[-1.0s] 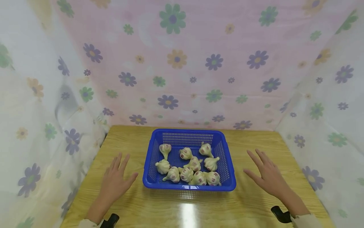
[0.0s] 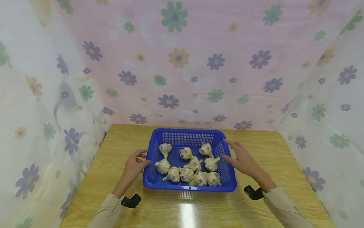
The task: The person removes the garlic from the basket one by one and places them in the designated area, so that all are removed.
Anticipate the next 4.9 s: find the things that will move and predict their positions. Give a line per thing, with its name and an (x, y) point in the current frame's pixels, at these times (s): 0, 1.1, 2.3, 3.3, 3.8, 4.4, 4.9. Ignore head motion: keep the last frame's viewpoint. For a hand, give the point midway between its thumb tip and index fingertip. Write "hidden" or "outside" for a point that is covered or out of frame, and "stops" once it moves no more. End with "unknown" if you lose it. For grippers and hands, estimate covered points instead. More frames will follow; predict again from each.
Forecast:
white garlic bulb with purple streaks: (206, 149) (204, 149) (205, 145) (220, 136) (230, 135) (233, 136) (233, 138)
right hand: (228, 148) (207, 148) (209, 144) (225, 133) (235, 132) (238, 133) (238, 135)

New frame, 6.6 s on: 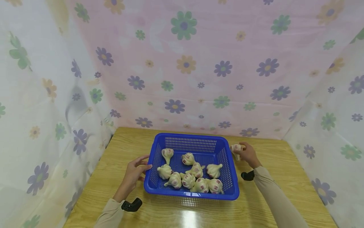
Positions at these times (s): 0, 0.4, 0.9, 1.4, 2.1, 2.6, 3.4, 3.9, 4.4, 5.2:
right hand: (242, 147) (245, 147) (245, 144) (236, 143) (219, 146) (209, 149) (197, 154) (191, 157) (190, 160) (190, 156)

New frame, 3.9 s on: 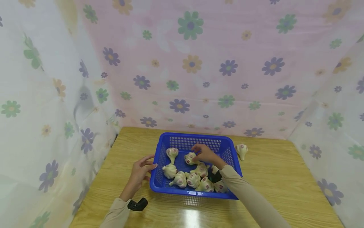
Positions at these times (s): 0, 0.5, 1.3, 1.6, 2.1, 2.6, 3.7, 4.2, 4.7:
white garlic bulb with purple streaks: (191, 158) (190, 158) (192, 155) (195, 152) (202, 147) (212, 145) (231, 143) (236, 144) (240, 144)
right hand: (196, 156) (195, 159) (195, 155) (197, 152) (205, 147) (216, 144) (236, 141) (241, 142) (246, 141)

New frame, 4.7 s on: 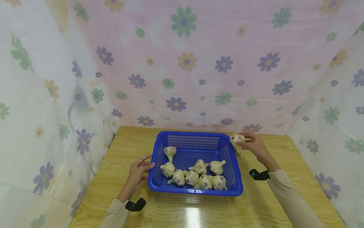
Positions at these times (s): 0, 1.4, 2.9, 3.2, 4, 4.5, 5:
white garlic bulb with purple streaks: (237, 141) (249, 143) (254, 147) stops
right hand: (244, 138) (255, 139) (260, 144) (261, 144) (260, 137) (249, 139) (239, 142)

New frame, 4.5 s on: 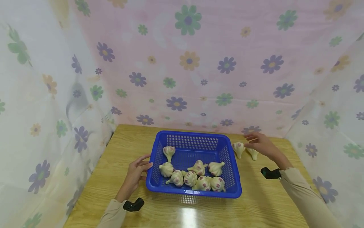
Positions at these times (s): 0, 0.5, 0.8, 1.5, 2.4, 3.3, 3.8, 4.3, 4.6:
white garlic bulb with purple streaks: (216, 168) (216, 168) (216, 168) (216, 168) (216, 168) (215, 168) (216, 162) (218, 157) (221, 153)
right hand: (249, 141) (239, 144) (233, 148) (220, 156) (214, 168) (216, 170) (215, 163) (217, 158) (221, 153)

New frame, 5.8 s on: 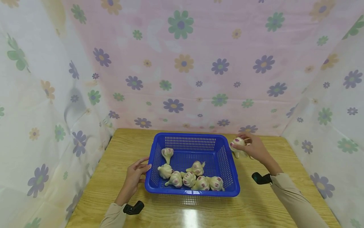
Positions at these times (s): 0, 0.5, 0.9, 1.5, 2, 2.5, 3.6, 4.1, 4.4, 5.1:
white garlic bulb with purple streaks: (238, 144) (242, 143) (246, 144) (250, 146) (257, 146) (263, 145) (266, 149) stops
right hand: (240, 141) (244, 140) (248, 141) (253, 142) (260, 142) (267, 141) (271, 146) stops

